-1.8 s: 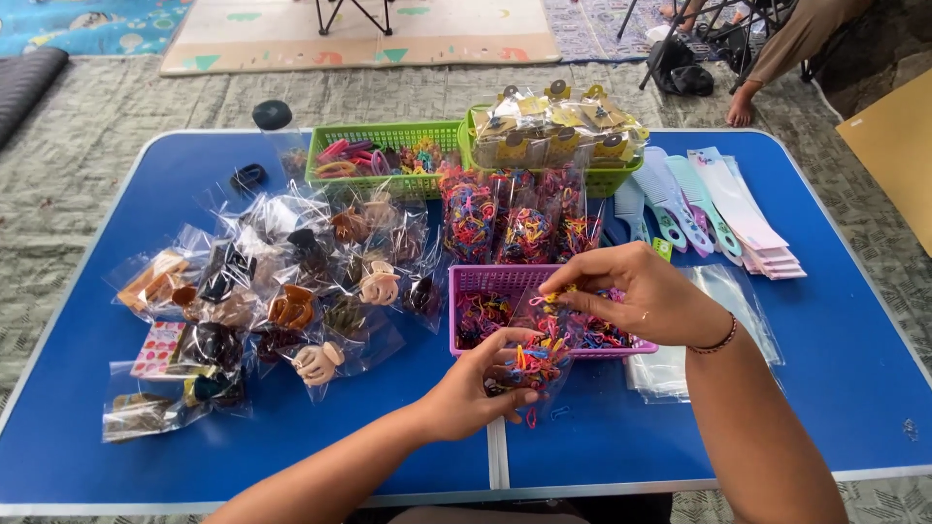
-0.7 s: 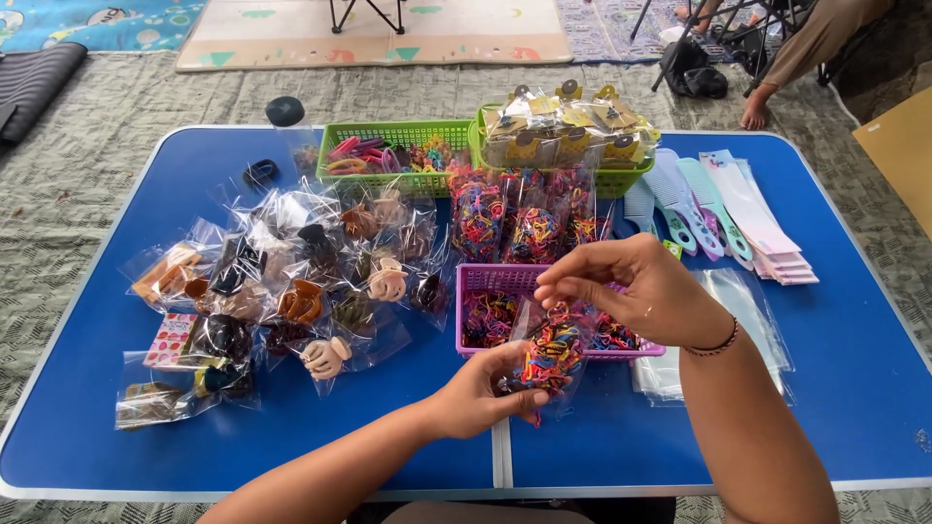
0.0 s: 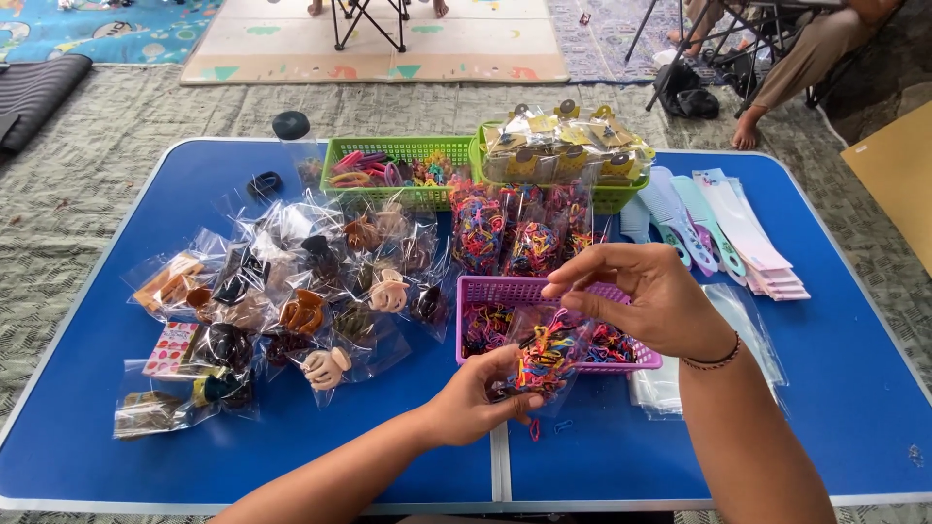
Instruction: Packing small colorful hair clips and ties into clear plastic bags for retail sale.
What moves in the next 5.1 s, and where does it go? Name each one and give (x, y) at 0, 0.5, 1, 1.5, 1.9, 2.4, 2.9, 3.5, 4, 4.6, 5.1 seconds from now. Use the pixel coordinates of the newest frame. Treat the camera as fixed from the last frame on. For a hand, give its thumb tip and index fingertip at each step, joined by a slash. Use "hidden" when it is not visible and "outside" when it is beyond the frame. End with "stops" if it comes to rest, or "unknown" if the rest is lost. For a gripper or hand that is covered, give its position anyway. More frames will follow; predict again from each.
clear plastic bag of colorful hair ties: (545, 357) (532, 347) (519, 336) (514, 332) (511, 331) (523, 344) (544, 370) (541, 359) (534, 344) (509, 326) (500, 320)
left hand: (543, 400)/(548, 373) (535, 386)/(543, 356) (523, 374)/(525, 344) (519, 369)/(522, 337) (517, 364)/(522, 329) (526, 391)/(532, 342) (532, 417)/(541, 348) (531, 405)/(546, 342) (531, 395)/(541, 334) (519, 368)/(514, 316) (511, 358)/(500, 300)
right hand: (563, 305)/(551, 282) (643, 301)/(625, 297) outside (581, 448)/(577, 445) (562, 356)/(554, 321) (568, 323)/(556, 321) (592, 295)/(571, 284) (566, 300)/(546, 294) (565, 277)/(539, 279) (550, 357)/(540, 323) (564, 360)/(557, 329)

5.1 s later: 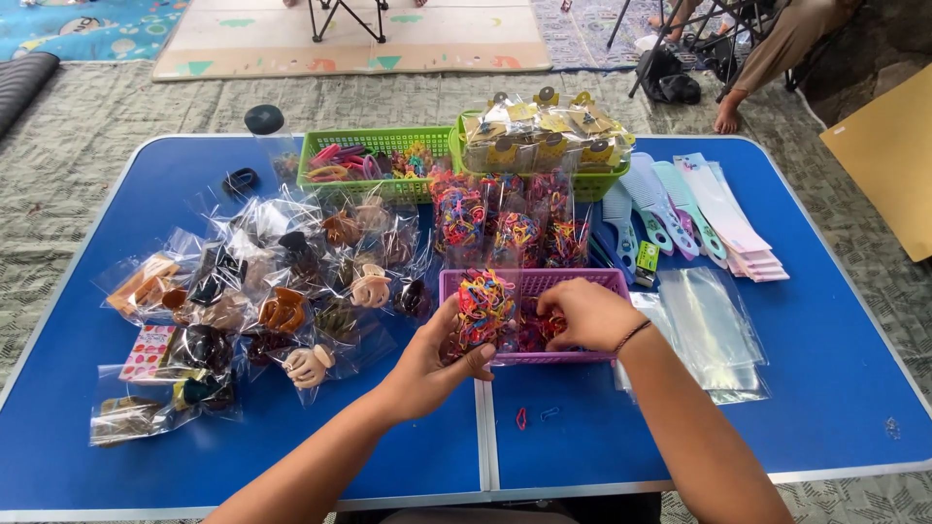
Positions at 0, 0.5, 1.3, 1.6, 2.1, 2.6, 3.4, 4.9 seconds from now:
clear plastic bag of colorful hair ties: (481, 311) (513, 341) (522, 342) (482, 306) (478, 296) (489, 315) (465, 301) (542, 408)
left hand: (492, 349)/(480, 291) (510, 391)/(524, 333) (512, 388)/(528, 335) (491, 348)/(488, 294) (481, 338)/(484, 290) (491, 357)/(500, 312) (469, 340)/(470, 282) (514, 436)/(537, 349)
right hand: (549, 349)/(540, 318) (570, 276)/(564, 263) (558, 270)/(546, 265) (583, 293)/(576, 290) (523, 422)/(499, 416) (568, 323)/(565, 310) (513, 469)/(487, 418) (570, 397)/(562, 388)

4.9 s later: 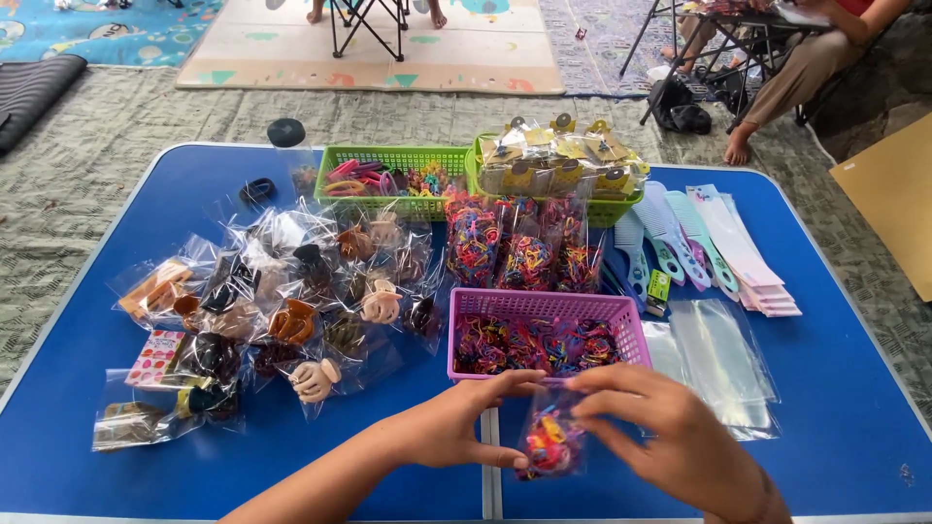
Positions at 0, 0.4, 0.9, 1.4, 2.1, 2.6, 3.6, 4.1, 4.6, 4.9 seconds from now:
clear plastic bag of colorful hair ties: (553, 435) (550, 434) (518, 378) (486, 342) (483, 339) (523, 377) (511, 371) (513, 373) (524, 385) (523, 383)
left hand: (524, 464)/(549, 374) (527, 469)/(555, 379) (520, 431)/(538, 363) (502, 377)/(508, 334) (496, 369)/(497, 323) (520, 416)/(531, 366) (511, 400)/(530, 369) (520, 417)/(533, 374) (517, 423)/(534, 384) (518, 419)/(534, 383)
right hand: (582, 426)/(575, 416) (585, 423)/(572, 409) (552, 357)/(555, 354) (521, 353)/(506, 330) (590, 319)/(567, 313) (576, 313)/(567, 295) (559, 347)/(572, 329) (564, 338)/(556, 334) (563, 311)/(559, 294) (559, 312)/(544, 307)

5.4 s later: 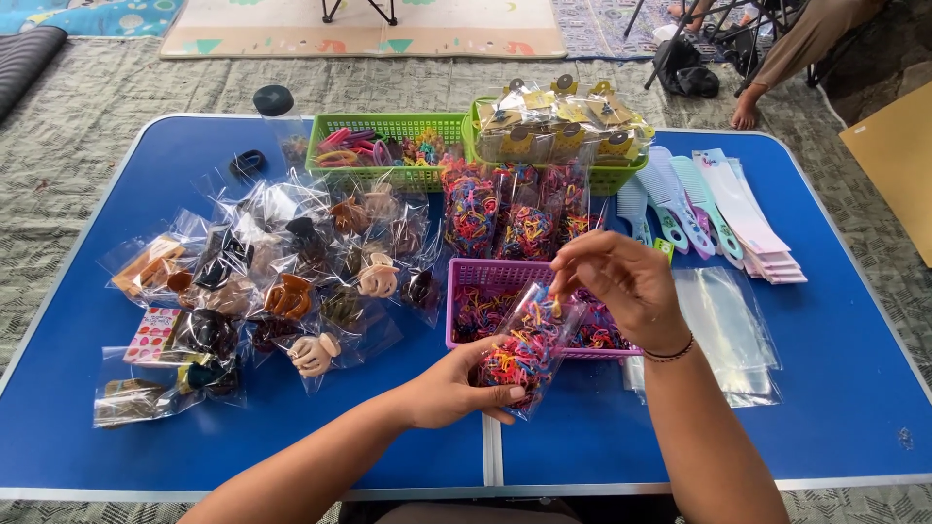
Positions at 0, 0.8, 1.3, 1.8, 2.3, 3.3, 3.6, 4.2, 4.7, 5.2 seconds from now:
clear plastic bag of colorful hair ties: (524, 354) (492, 318) (518, 345) (519, 348) (526, 347) (501, 323) (490, 325) (525, 356) (523, 348) (508, 335)
left hand: (521, 394)/(536, 352) (509, 351)/(507, 301) (519, 385)/(531, 332) (521, 387)/(533, 339) (522, 387)/(533, 333) (510, 355)/(508, 307) (508, 357)/(509, 317) (527, 395)/(538, 343) (526, 389)/(533, 340) (517, 371)/(519, 332)
right hand: (578, 270)/(558, 262) (511, 338)/(511, 327) (566, 265)/(561, 252) (560, 284)/(545, 271) (589, 279)/(562, 265) (566, 301)/(547, 301) (561, 300)/(548, 297) (590, 261)/(585, 243) (605, 264)/(554, 257) (573, 305)/(542, 244)

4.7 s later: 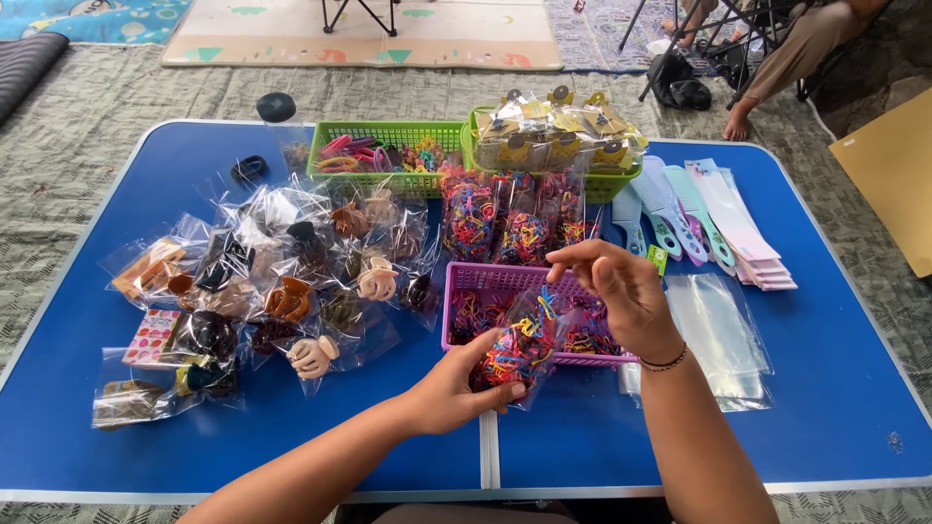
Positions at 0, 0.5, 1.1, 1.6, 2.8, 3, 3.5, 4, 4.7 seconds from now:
clear plastic bag of colorful hair ties: (520, 349) (506, 336) (596, 295) (533, 348) (489, 333) (488, 329) (502, 338) (510, 344) (495, 326)
left hand: (523, 389)/(530, 342) (514, 372)/(516, 333) (524, 387)/(537, 334) (520, 400)/(507, 303) (507, 360)/(515, 316) (507, 357)/(515, 308) (512, 377)/(521, 325) (512, 387)/(525, 326) (504, 365)/(510, 313)
right hand: (599, 266)/(550, 260) (568, 305)/(538, 248) (627, 271)/(615, 268) (546, 337)/(530, 332) (551, 313)/(542, 300) (562, 349)/(555, 316) (587, 279)/(577, 269) (540, 301)/(522, 289) (566, 348)/(564, 344)

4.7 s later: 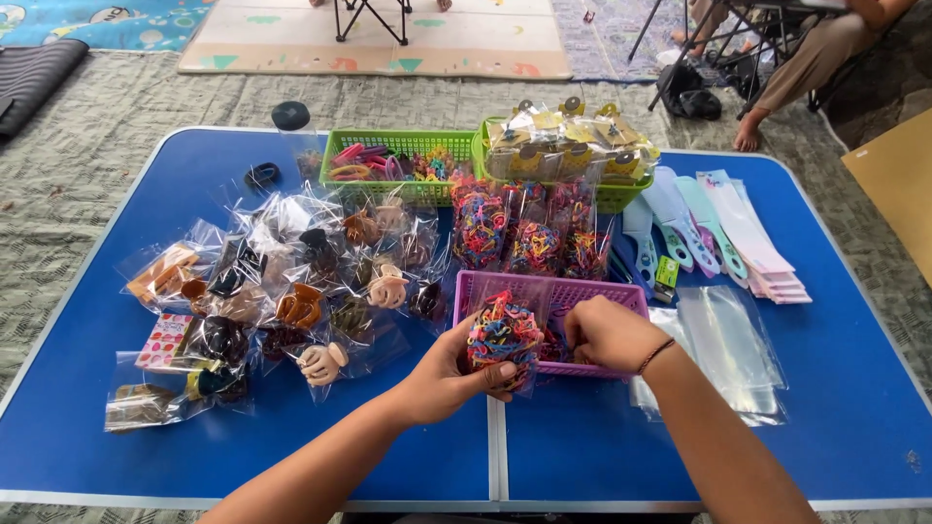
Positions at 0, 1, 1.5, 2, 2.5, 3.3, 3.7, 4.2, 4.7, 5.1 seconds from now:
clear plastic bag of colorful hair ties: (505, 333) (524, 368) (514, 347) (474, 305) (493, 314) (496, 338) (497, 322) (474, 304) (515, 349) (511, 350)
small yellow hair tie: hidden (580, 373) (559, 387) hidden hidden hidden hidden hidden hidden hidden
left hand: (515, 373)/(521, 321) (527, 410)/(543, 359) (519, 387)/(530, 343) (485, 334)/(482, 291) (501, 352)/(504, 303) (515, 373)/(523, 323) (507, 361)/(511, 323) (485, 337)/(483, 289) (515, 396)/(529, 354) (519, 394)/(535, 342)
right hand: (576, 356)/(574, 352) (555, 314)/(544, 308) (556, 281)/(538, 270) (538, 434)/(502, 396) (601, 441)/(584, 438) (532, 346)/(520, 314) (586, 247)/(577, 236) (518, 430)/(509, 417) (606, 311)/(609, 311) (545, 343)/(534, 310)

